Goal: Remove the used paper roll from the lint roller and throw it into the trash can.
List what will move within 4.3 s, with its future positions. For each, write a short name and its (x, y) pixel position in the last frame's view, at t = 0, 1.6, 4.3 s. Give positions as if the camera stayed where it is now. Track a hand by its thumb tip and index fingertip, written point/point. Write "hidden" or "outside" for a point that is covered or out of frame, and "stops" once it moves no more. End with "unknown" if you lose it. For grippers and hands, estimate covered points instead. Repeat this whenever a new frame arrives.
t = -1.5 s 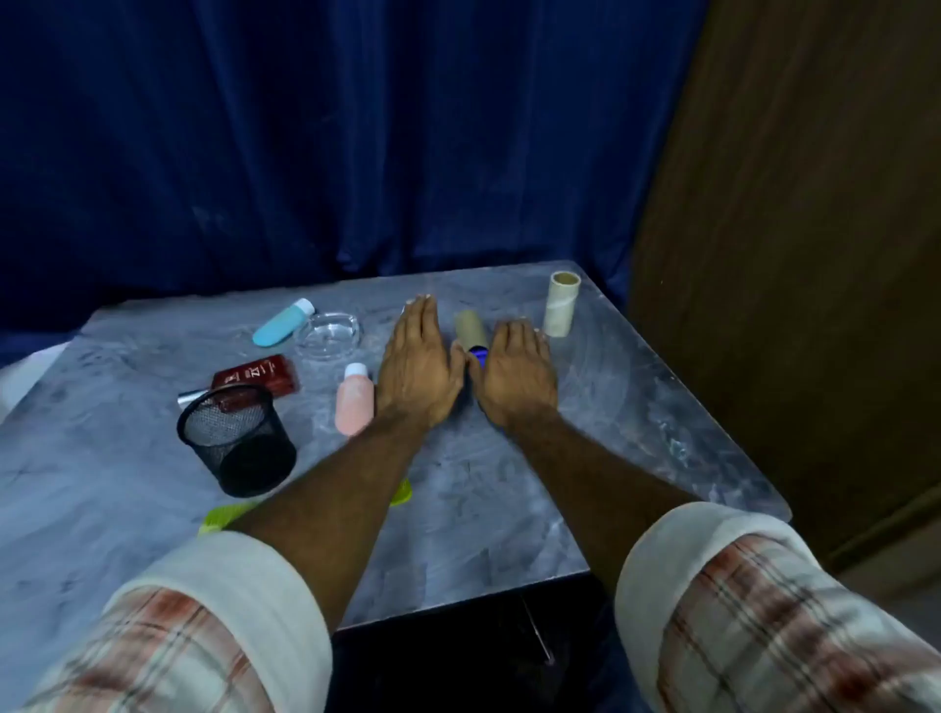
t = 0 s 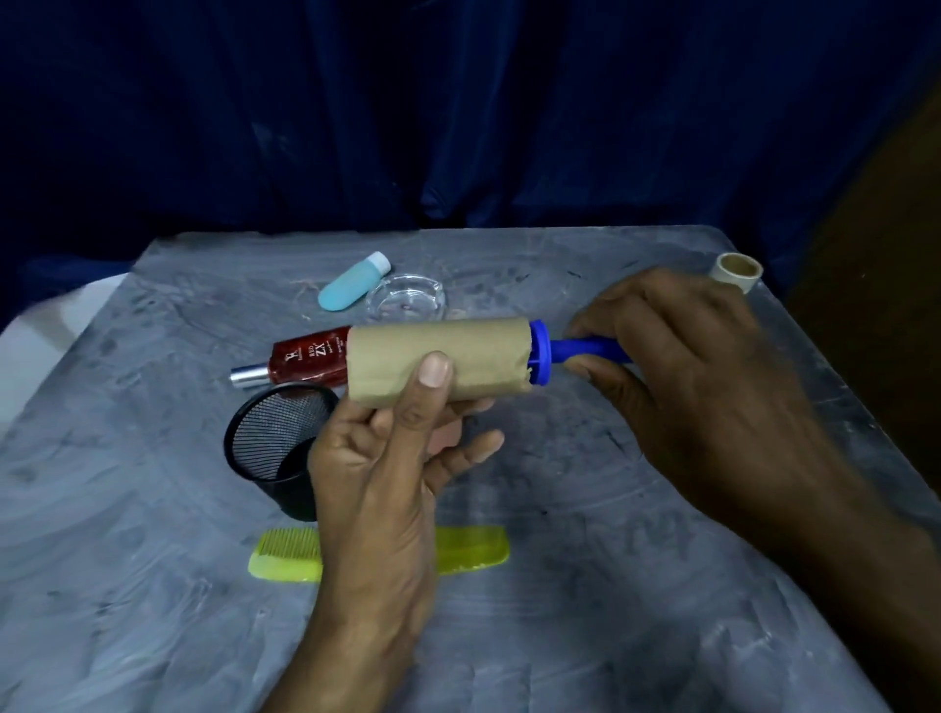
blue lint roller handle: (566, 350) outside hidden
brown paper roll: (438, 360) outside hidden
left hand: (427, 369)/(434, 345) outside unknown
right hand: (580, 350)/(585, 329) outside unknown

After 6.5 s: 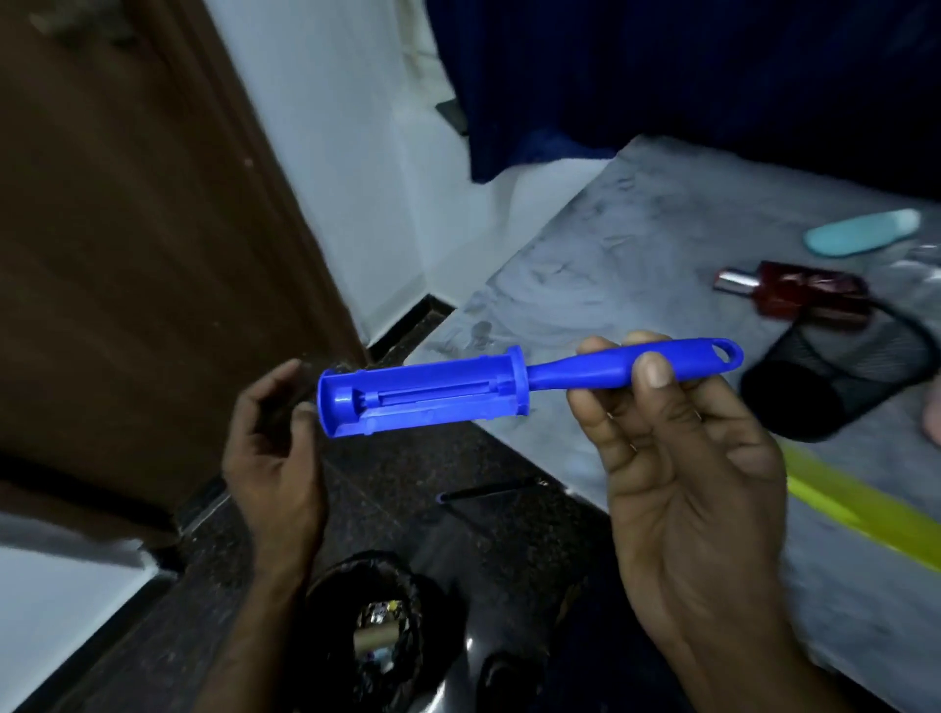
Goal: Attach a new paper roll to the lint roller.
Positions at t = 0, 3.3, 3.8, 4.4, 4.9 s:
blue lint roller handle: (537, 378) outside outside hidden hidden
left hand: (310, 416)/(302, 372) outside outside outside unknown

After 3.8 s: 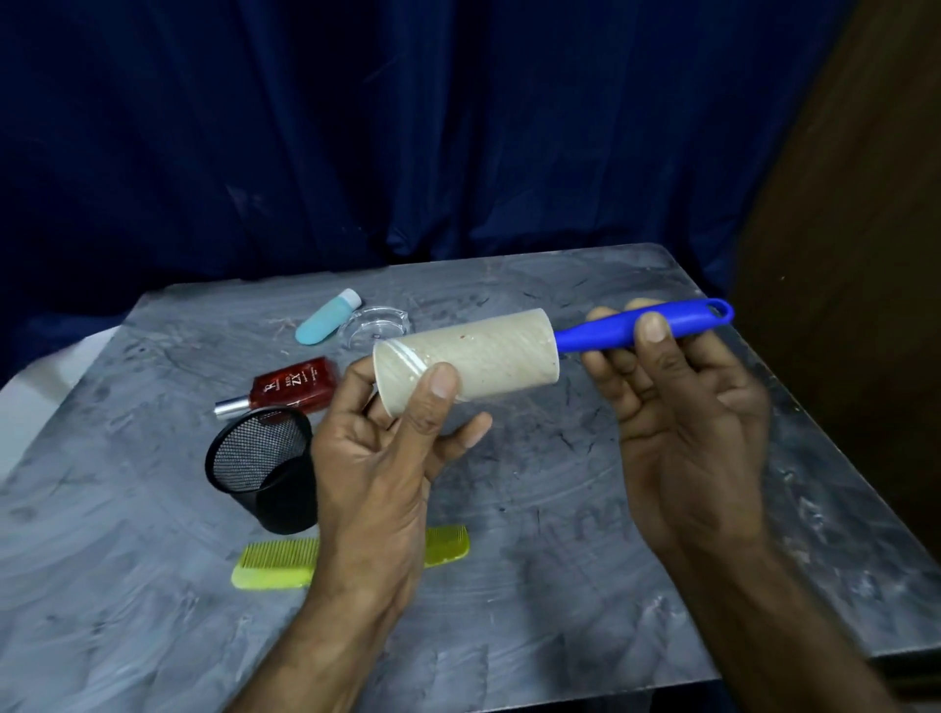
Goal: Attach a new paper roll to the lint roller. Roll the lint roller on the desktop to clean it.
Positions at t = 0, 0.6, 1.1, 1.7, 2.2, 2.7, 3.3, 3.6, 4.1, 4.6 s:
blue lint roller handle: (585, 337) (594, 300) (597, 285) (597, 313) (591, 324) (571, 404) (577, 369) (552, 367) (600, 359) (687, 356)
cream paper roll with white stripe: (468, 360) (471, 329) (470, 280) (460, 326) (467, 326) (514, 344) (549, 330) (531, 338) (585, 328) (676, 324)
left hand: (435, 375)/(422, 339) (389, 319)/(391, 292) (332, 277)/(431, 333) (327, 278)/(383, 296) (420, 310)/(427, 329) (489, 315)/(496, 325) (547, 419)/(502, 370) stops
right hand: (650, 328)/(638, 310) (679, 286)/(665, 263) (679, 301)/(677, 266) (682, 313)/(673, 284) (674, 337)/(669, 301) (563, 423)/(579, 424) (578, 373)/(594, 387) (553, 368)/(572, 370) (603, 360)/(622, 365) (691, 357)/(710, 366)

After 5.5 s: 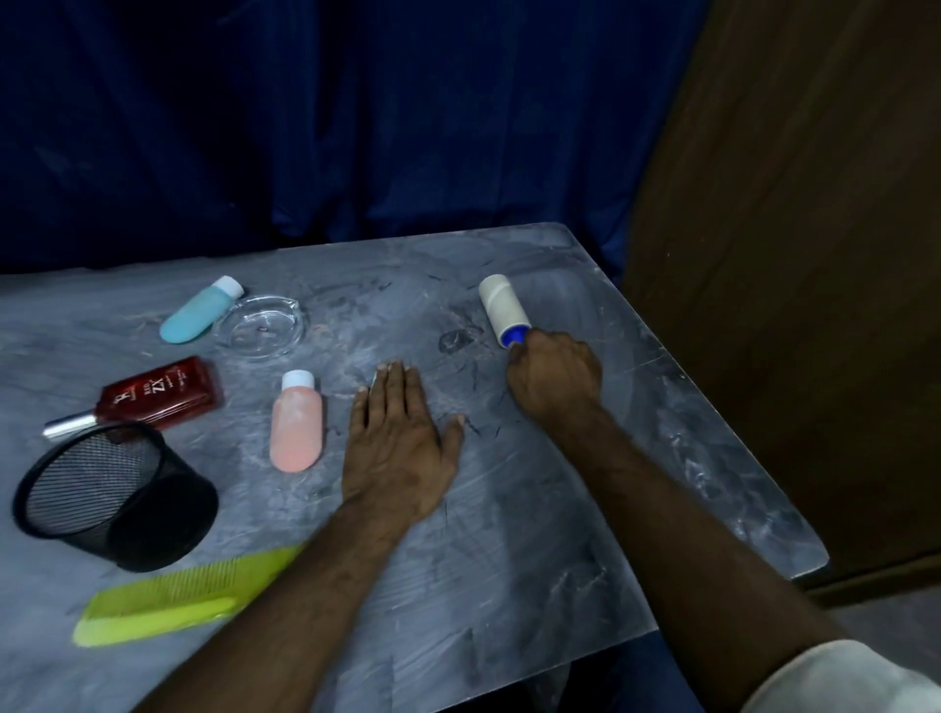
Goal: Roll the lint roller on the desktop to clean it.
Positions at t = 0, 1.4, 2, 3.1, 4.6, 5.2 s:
blue lint roller handle: (516, 337) (618, 337) (554, 337) (518, 338) (441, 349) (534, 333)
cream paper roll with white stripe: (503, 306) (609, 307) (541, 307) (506, 308) (424, 318) (522, 302)
right hand: (516, 345)/(533, 347) (618, 340)/(640, 350) (554, 344)/(575, 350) (520, 350)/(537, 350) (442, 361)/(457, 361) (533, 341)/(554, 343)

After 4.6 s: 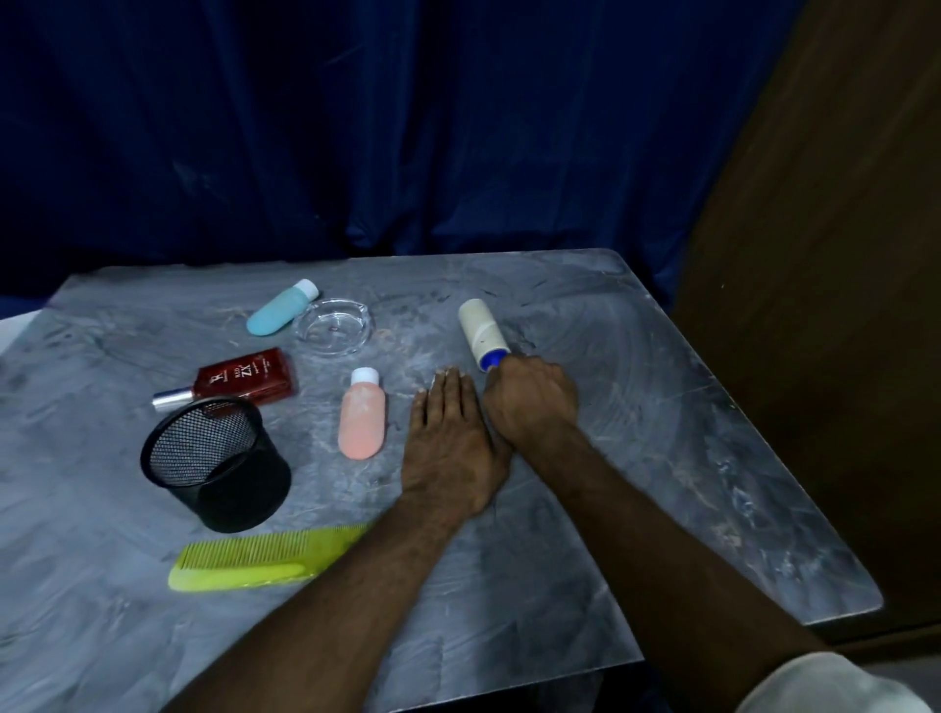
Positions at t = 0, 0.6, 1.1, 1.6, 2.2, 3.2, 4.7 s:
blue lint roller handle: (496, 359) (584, 351) (695, 361) (624, 351) (501, 354) (648, 349) (488, 353)
cream paper roll with white stripe: (482, 329) (574, 321) (688, 332) (615, 321) (489, 324) (640, 321) (475, 325)
right hand: (496, 370)/(509, 371) (583, 358)/(602, 362) (690, 374)/(715, 381) (620, 363)/(642, 367) (505, 364)/(516, 364) (645, 360)/(668, 364) (487, 365)/(503, 365)

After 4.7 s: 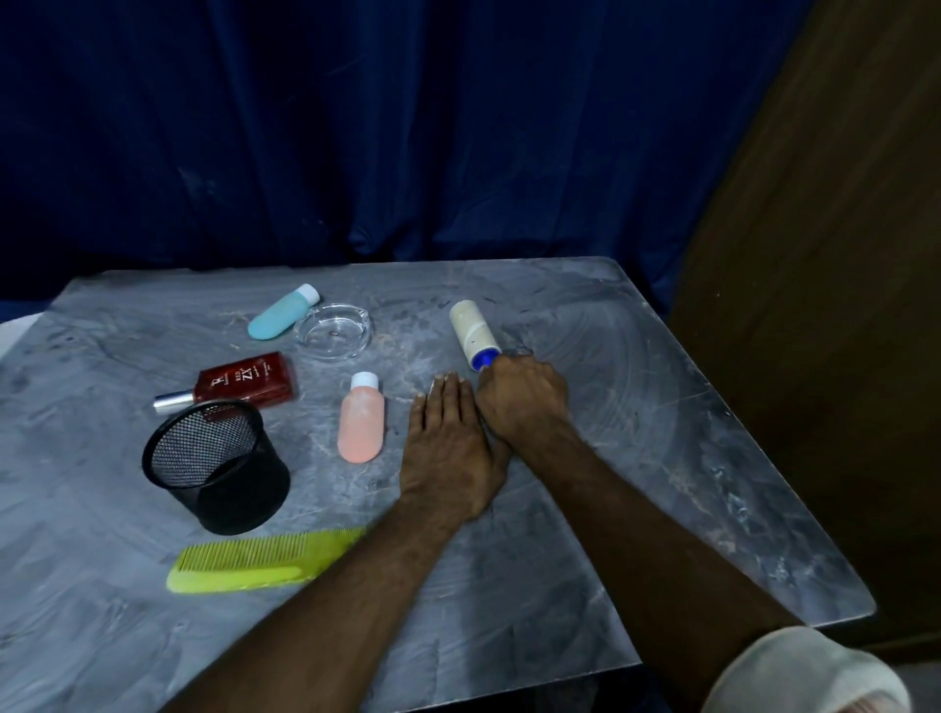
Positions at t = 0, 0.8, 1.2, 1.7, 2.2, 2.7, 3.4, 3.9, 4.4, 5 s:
blue lint roller handle: (487, 359) (597, 351) (676, 362) (646, 359) (532, 354) (490, 360) (656, 360) (634, 361) (508, 360) (482, 365)
cream paper roll with white stripe: (473, 331) (589, 323) (670, 333) (640, 330) (519, 326) (475, 330) (649, 331) (628, 331) (497, 331) (469, 333)
left hand: (501, 429)/(459, 374) (502, 422)/(458, 372) (503, 421)/(458, 373) (503, 420)/(457, 371) (504, 422)/(457, 373) (502, 427)/(459, 374) (503, 423)/(458, 373) (503, 422)/(456, 372) (498, 435)/(451, 385) (482, 442)/(436, 390)
right hand: (485, 370)/(501, 371) (592, 365)/(614, 364) (676, 373)/(696, 380) (647, 368)/(667, 373) (536, 366)/(549, 368) (494, 370)/(507, 373) (656, 371)/(679, 378) (632, 373)/(653, 380) (512, 377)/(524, 380) (488, 382)/(501, 384)

